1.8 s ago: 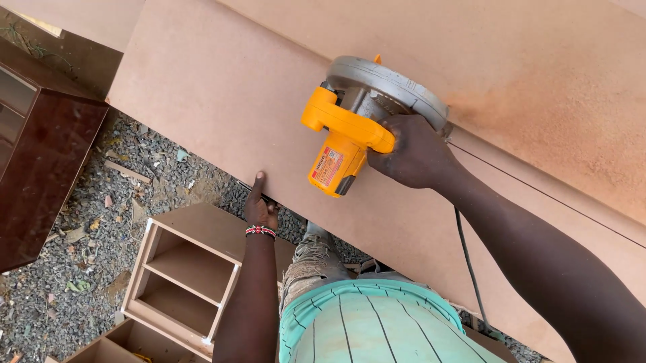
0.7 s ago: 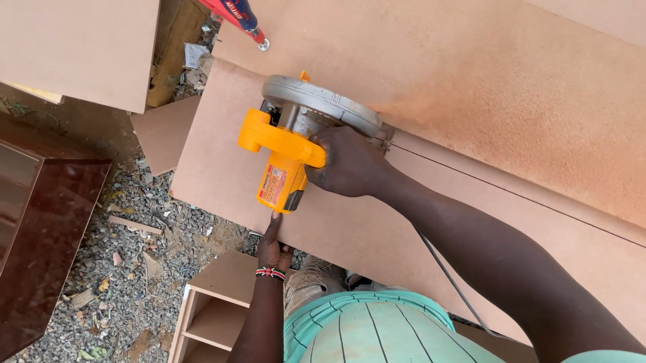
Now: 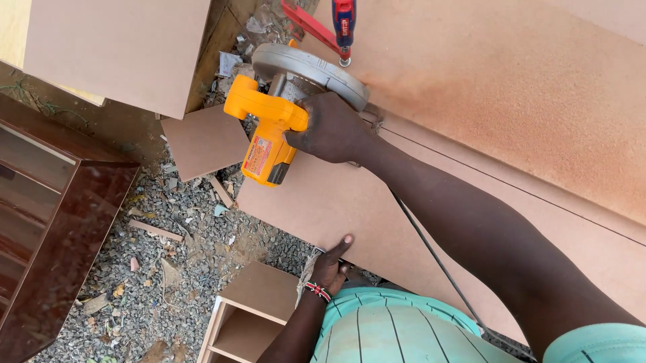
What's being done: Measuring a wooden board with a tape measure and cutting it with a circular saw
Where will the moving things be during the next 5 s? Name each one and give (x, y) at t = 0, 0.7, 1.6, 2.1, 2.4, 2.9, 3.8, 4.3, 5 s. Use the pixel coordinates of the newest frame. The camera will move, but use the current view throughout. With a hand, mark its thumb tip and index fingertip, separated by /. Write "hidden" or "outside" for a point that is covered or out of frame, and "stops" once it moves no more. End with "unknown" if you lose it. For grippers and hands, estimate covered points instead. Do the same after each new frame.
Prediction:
orange circular saw: (288, 106) (241, 94) (373, 226) (567, 309) outside outside outside outside outside
thin silver pen: (320, 250) (320, 249) (316, 252) (314, 254) (313, 255) (373, 282) (394, 285) outside outside
left hand: (352, 238)/(350, 240) (349, 239)/(351, 236) (342, 239)/(342, 246) (333, 237)/(339, 238) (323, 229)/(326, 227) (377, 259)/(377, 268) (407, 273)/(399, 303) outside outside
right hand: (284, 142)/(290, 124) (229, 118)/(243, 115) (386, 273)/(389, 259) (572, 359)/outside outside outside outside outside outside

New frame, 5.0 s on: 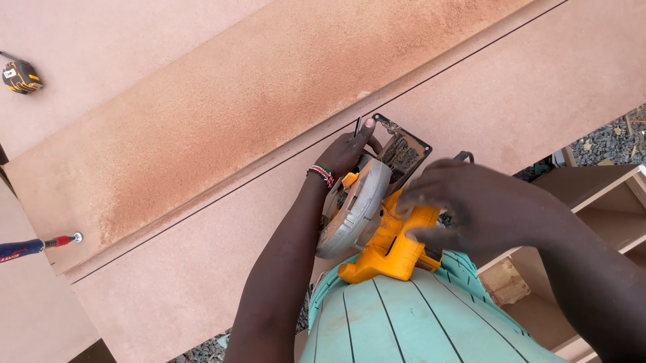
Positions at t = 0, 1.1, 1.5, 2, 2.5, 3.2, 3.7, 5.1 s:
orange circular saw: (382, 214) (379, 231) (378, 229) (376, 231) (375, 229) (377, 227) (384, 221) outside
thin silver pen: (357, 127) (337, 142) (334, 144) (331, 147) (330, 147) (338, 143) (358, 135) (581, 73)
left hand: (372, 119)/(380, 159) (357, 131)/(374, 161) (352, 134)/(368, 163) (347, 136)/(364, 163) (345, 135)/(364, 165) (355, 135)/(368, 169) (377, 126)/(385, 161) (604, 75)/(582, 49)
right hand: (409, 237)/(398, 217) (389, 204)/(404, 209) (393, 215)/(400, 219) (396, 215)/(396, 226) (373, 203)/(389, 202) (377, 192)/(373, 126) (424, 258)/(402, 248) outside

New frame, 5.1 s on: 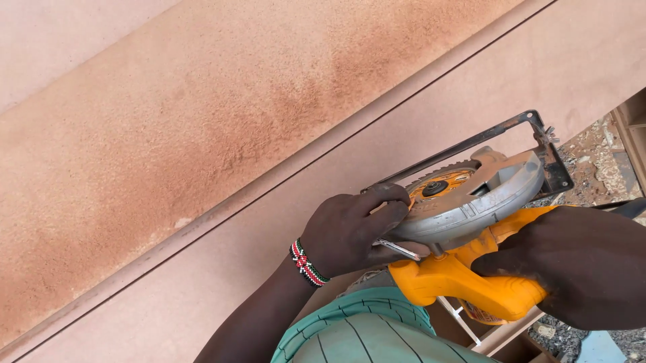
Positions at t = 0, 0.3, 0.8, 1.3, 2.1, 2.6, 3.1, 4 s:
orange circular saw: (474, 227) (489, 159) (523, 91) (539, 84) (536, 72) hidden hidden (495, 76)
thin silver pen: (398, 249) (402, 191) (442, 129) (473, 109) (487, 78) hidden hidden (363, 273)
left hand: (419, 258)/(402, 214) (418, 188)/(407, 153) (459, 121)/(440, 93) (474, 111)/(471, 71) (491, 97)/(494, 52) unknown
right hand: (524, 287)/(476, 287) (553, 221)/(495, 216) (578, 124)/(542, 134) (594, 120)/(565, 117) (596, 110)/(569, 109) unknown

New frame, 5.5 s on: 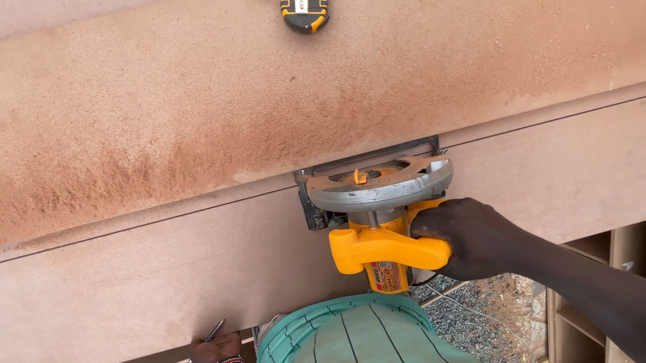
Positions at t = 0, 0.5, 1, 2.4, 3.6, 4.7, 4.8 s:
orange circular saw: (382, 217) (543, 173) (543, 167) outside outside outside outside
long MDF board strip: (293, 252) (293, 252) (293, 252) (293, 252) (293, 252) outside outside
thin silver pen: (215, 331) (207, 331) (199, 331) (135, 326) (9, 357) (30, 343) (24, 354)
right hand: (422, 265)/(415, 243) (596, 215)/(586, 197) (591, 209)/(580, 190) outside outside outside outside

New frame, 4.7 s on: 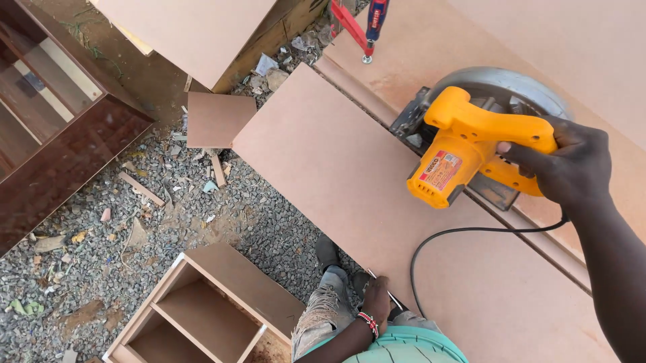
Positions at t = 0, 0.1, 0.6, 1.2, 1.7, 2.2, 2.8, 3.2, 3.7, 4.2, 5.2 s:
orange circular saw: (476, 129) (506, 128) (545, 145) stops
long MDF board strip: (429, 252) (425, 255) (424, 275) (442, 299) outside (414, 328) (367, 283) (374, 292) outside stops
thin silver pen: (384, 288) (380, 294) (368, 300) (347, 300) (333, 279) (299, 247) (319, 220) (289, 275) (363, 291) (462, 295) outside
left hand: (383, 281)/(377, 286) (378, 285)/(373, 292) (371, 291)/(366, 291) (349, 288)/(346, 285) (336, 295)/(341, 310) (309, 269)/(299, 257) (324, 236)/(315, 240) (296, 276)/(290, 286) (372, 297)/(365, 301) (460, 302)/(458, 307) outside
right hand: (501, 143)/(514, 137) (519, 147)/(533, 135) (585, 239)/(622, 222) outside outside outside (458, 327)/(453, 332) (441, 316)/(438, 317) outside outside outside

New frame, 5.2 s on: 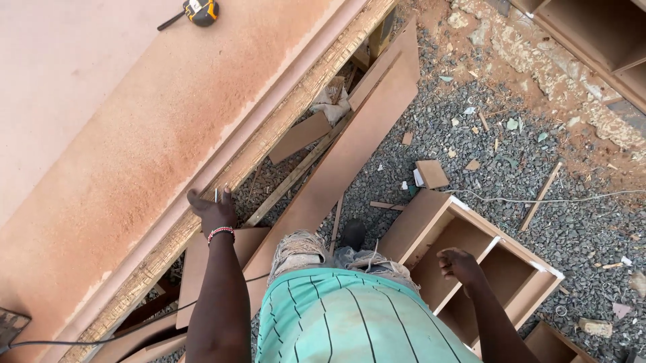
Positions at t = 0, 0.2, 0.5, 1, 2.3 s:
thin silver pen: (216, 196) (216, 197) (213, 198) (216, 188) outside
left hand: (229, 188)/(193, 191) (225, 188)/(195, 191) (226, 191)/(190, 192) (234, 158)/(209, 168) outside
right hand: (443, 249)/(436, 253) (430, 246)/(431, 252) (426, 175)/(428, 183) outside outside

